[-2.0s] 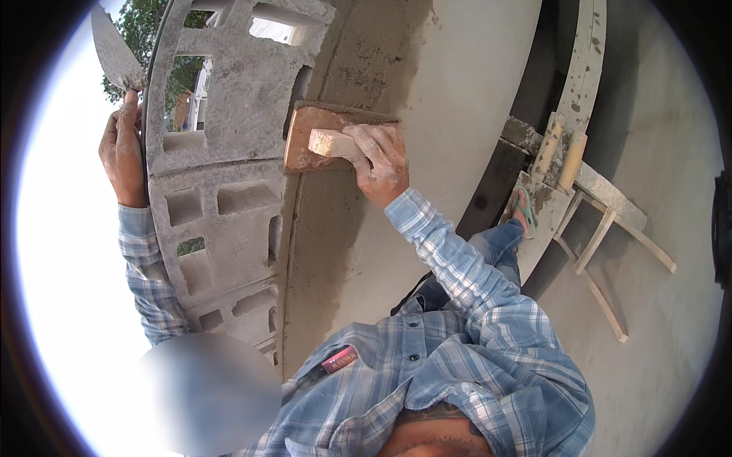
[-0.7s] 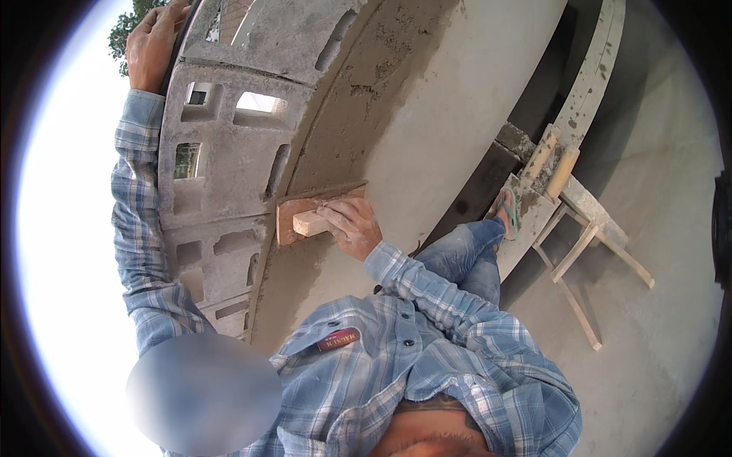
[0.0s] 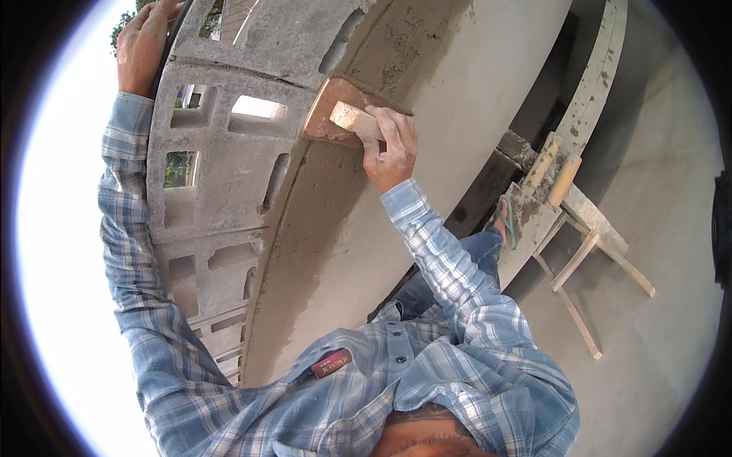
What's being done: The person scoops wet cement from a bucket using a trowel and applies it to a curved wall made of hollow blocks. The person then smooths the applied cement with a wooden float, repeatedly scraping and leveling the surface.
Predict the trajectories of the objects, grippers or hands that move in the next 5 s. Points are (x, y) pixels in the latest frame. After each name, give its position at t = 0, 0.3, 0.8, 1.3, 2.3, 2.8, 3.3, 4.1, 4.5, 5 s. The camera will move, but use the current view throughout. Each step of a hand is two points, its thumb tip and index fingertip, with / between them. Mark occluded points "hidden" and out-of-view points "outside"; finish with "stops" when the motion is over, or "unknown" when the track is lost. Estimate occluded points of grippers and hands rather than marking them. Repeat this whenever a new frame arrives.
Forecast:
wooden float: (352, 117) (341, 142) (352, 121) (402, 24) outside outside outside outside outside outside
left hand: outside outside (160, 19)/(163, 13) (166, 6)/(177, 21) outside outside/(184, 7) outside/(181, 20) outside/(179, 16) outside outside
right hand: (365, 131)/(368, 108) (353, 155)/(357, 131) (372, 118)/(378, 93) (415, 40)/(425, 19) outside outside outside outside outside outside

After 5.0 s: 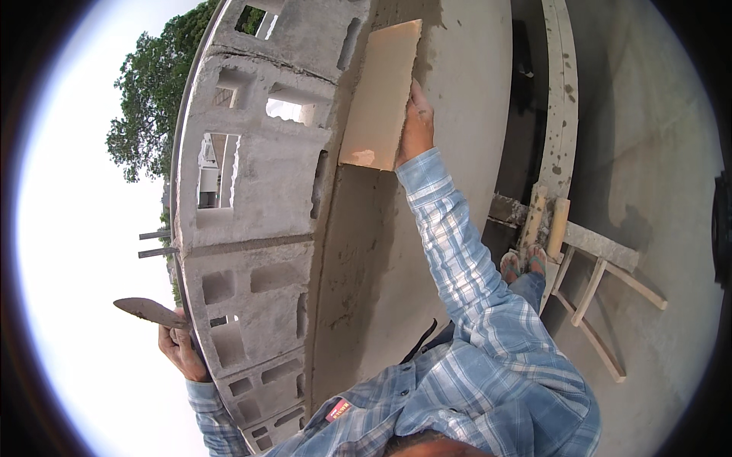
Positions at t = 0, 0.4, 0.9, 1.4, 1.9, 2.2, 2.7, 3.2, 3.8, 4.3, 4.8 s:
wooden float: (380, 96) (393, 51) (357, 235) (346, 226) (352, 176) (410, 182) (491, 279) (494, 278) (496, 278) (497, 279) (498, 295)
pointed metal trowel with wooden handle: (157, 313) (157, 310) (156, 307) (158, 313) (157, 307) (152, 300) (140, 310) (141, 311) (145, 303) (147, 302) (143, 317)
left hand: (183, 319)/(189, 308) (184, 321)/(190, 309) (181, 319)/(192, 324) (183, 319)/(188, 306) (185, 321)/(191, 309) (175, 321)/(187, 331) (163, 321)/(170, 314) (160, 320)/(166, 309) (164, 314)/(174, 311) (165, 312)/(177, 310) (165, 318)/(174, 310)
right hand: (401, 80)/(391, 73) (417, 37)/(402, 31) (378, 215)/(373, 192) (357, 228)/(361, 207) (367, 192)/(373, 167) (421, 180)/(414, 159) (499, 276)/(492, 271) (503, 278)/(498, 273) (505, 276)/(500, 274) (504, 280)/(500, 280) (505, 290)/(502, 289)

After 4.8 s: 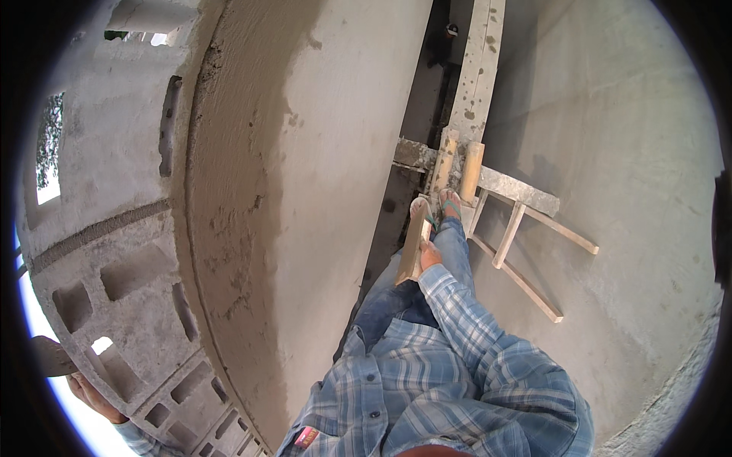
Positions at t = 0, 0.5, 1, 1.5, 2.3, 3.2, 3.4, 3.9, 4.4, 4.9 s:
wooden float: (413, 244) (432, 192) (489, 181) (476, 188) (472, 188) (258, 74) (244, 76) (243, 53) (245, 35) outside
left hand: (70, 351)/(76, 336) (75, 341)/(83, 335) (51, 313)/(61, 310) (40, 272)/(36, 265) unknown
right hand: (420, 238)/(417, 238) (442, 195)/(429, 192) (492, 173)/(480, 170) (483, 183)/(472, 180) (478, 175)/(468, 171) (287, 63)/(265, 50) (271, 66)/(252, 51) (262, 49)/(247, 32) (270, 21)/(255, 15) outside

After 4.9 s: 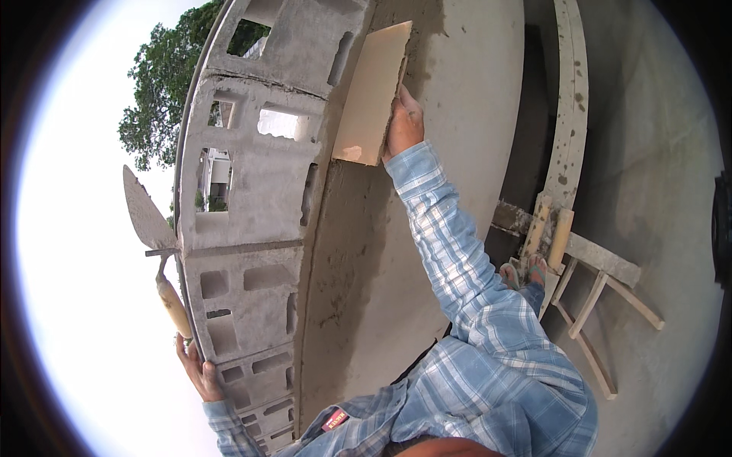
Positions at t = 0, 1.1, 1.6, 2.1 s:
wooden float: (372, 94) (368, 125) (372, 184) (393, 53)
left hand: (209, 366)/(176, 332) (208, 363)/(175, 329) (204, 361)/(174, 328) (205, 367)/(191, 335)
right hand: (387, 86)/(374, 78) (385, 120)/(373, 106) (388, 207)/(399, 182) (398, 64)/(416, 46)

